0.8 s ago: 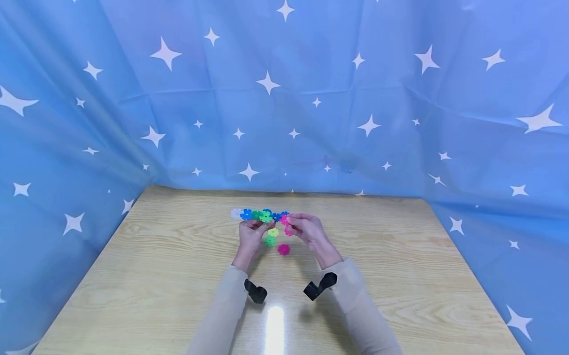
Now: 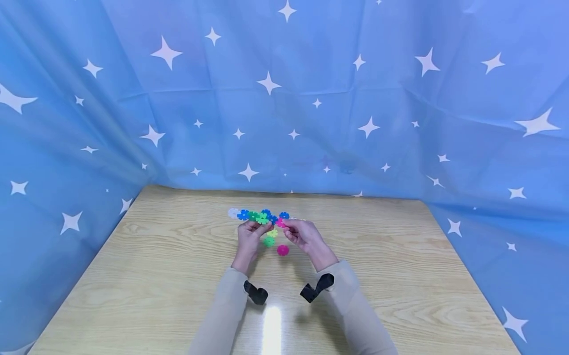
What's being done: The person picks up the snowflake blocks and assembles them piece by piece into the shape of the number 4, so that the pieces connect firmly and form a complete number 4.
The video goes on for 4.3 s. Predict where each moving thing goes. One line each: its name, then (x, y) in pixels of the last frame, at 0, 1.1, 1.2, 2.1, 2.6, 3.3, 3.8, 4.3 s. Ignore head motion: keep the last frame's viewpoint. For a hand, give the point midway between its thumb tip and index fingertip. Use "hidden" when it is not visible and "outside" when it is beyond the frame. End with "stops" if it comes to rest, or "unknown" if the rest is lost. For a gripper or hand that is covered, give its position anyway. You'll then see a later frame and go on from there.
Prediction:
pink snowflake block: (281, 223) (278, 223) (277, 222) (271, 213) stops
pink snowflake block: (283, 250) (283, 250) (283, 250) (283, 252) (283, 250) (286, 241) (285, 216) (284, 215)
left hand: (276, 224) (274, 225) (272, 225) (266, 216) stops
right hand: (290, 223) (286, 223) (286, 222) (286, 247) (289, 253) (293, 239) (296, 216) (295, 214)

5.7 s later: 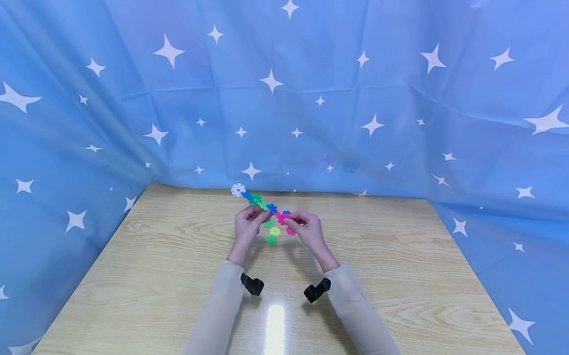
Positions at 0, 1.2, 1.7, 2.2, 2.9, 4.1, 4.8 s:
white, blue and green snowflake block chain: (256, 199) (271, 184) (274, 184) (273, 187) (274, 188) (285, 189) (289, 192)
pink snowflake block: (277, 214) (277, 211) (273, 212) (268, 213) (264, 211) (268, 211) (270, 212)
pink snowflake block: (283, 219) (279, 217) (273, 219) (266, 219) (261, 218) (263, 217) (266, 217)
yellow snowflake block: hidden hidden hidden (306, 220) (306, 219) (288, 221) (277, 217)
right hand: (292, 220) (289, 219) (299, 223) (311, 221) (313, 223) (299, 218) (287, 215)

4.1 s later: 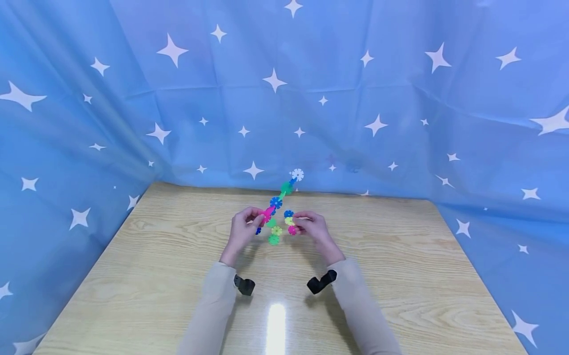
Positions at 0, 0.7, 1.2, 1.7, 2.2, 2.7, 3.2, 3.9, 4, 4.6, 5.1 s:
yellow snowflake block: (290, 221) (279, 217) (278, 218) (275, 217) (275, 216) (277, 215) (278, 215) (277, 215) (276, 215) (272, 213) (271, 212)
right hand: (301, 218) (289, 215) (287, 215) (286, 215) (284, 215) (283, 214) (284, 214) (283, 214) (282, 214) (296, 219) (298, 229)

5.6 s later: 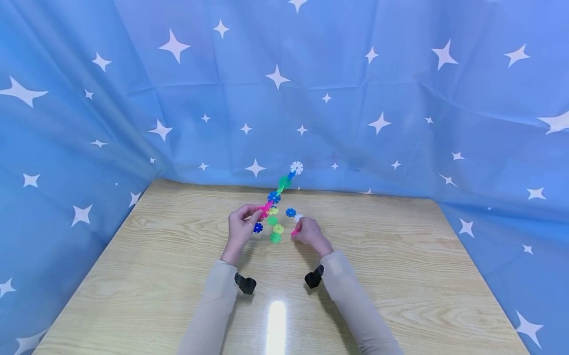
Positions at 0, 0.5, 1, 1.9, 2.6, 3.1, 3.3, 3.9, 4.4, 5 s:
white, blue and green snowflake block chain: (285, 183) (286, 183) (288, 185) (289, 187) (288, 186) (292, 183) (291, 184) (287, 185) (274, 178) (270, 175)
pink snowflake block: (268, 206) (269, 206) (270, 208) (270, 209) (269, 208) (270, 203) (268, 203) (263, 203) (251, 199) (249, 198)
pink snowflake block: (262, 212) (263, 212) (264, 213) (265, 214) (264, 213) (263, 209) (260, 208) (255, 207) (243, 205) (242, 204)
yellow snowflake block: (273, 211) (274, 211) (275, 213) (275, 215) (274, 214) (274, 209) (271, 209) (265, 209) (255, 206) (254, 204)
pink snowflake block: (294, 233) (295, 236) (288, 215) (285, 213) (283, 213) (283, 208) (281, 208) (275, 210) (265, 205) (263, 203)
right hand: (301, 236) (302, 237) (300, 215) (296, 214) (292, 214) (293, 209) (291, 209) (287, 210) (306, 211) (306, 220)

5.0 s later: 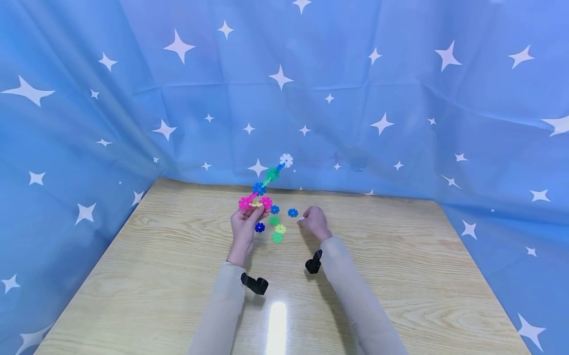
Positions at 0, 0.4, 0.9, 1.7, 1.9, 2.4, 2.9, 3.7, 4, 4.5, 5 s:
white, blue and green snowflake block chain: (273, 175) (271, 173) (275, 175) (277, 177) (280, 180) (285, 185) (282, 181) (276, 175) stops
white snowflake block: (301, 219) (302, 221) (290, 210) (278, 206) (280, 207) (283, 211) (281, 208) (277, 203) stops
right hand: (308, 220) (310, 219) (300, 207) (290, 203) (290, 204) (291, 208) (295, 202) (303, 210) (299, 212) (301, 213) (299, 206)

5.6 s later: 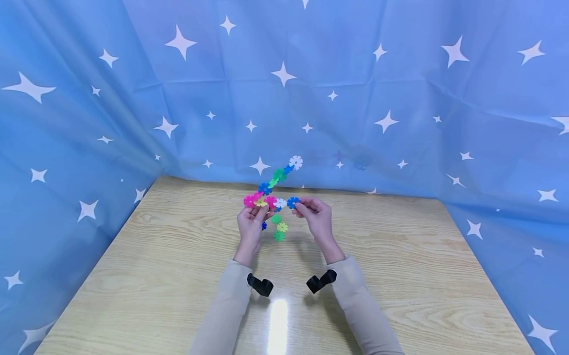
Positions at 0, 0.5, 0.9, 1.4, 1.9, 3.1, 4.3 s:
white, blue and green snowflake block chain: (280, 176) (278, 175) (277, 175) (278, 173) (271, 176) (259, 173) (260, 173)
pink snowflake block: (257, 196) (256, 196) (255, 197) (256, 196) (249, 199) (236, 196) (237, 196)
pink snowflake block: (249, 201) (248, 201) (248, 203) (249, 201) (242, 204) (229, 202) (229, 202)
yellow snowflake block: (260, 203) (259, 203) (259, 204) (260, 202) (254, 206) (241, 203) (241, 204)
pink snowflake block: (270, 202) (269, 202) (269, 202) (270, 200) (264, 203) (251, 201) (251, 202)
white snowflake block: (280, 203) (279, 204) (279, 204) (280, 202) (274, 204) (261, 202) (261, 203)
blue snowflake block: (293, 202) (288, 203) (288, 203) (290, 200) (283, 202) (270, 201) (270, 202)
left hand: (274, 205) (273, 204) (274, 204) (280, 206) (288, 207) (274, 206) (274, 207)
right hand: (304, 203) (300, 203) (298, 203) (301, 200) (295, 202) (289, 228) (291, 232)

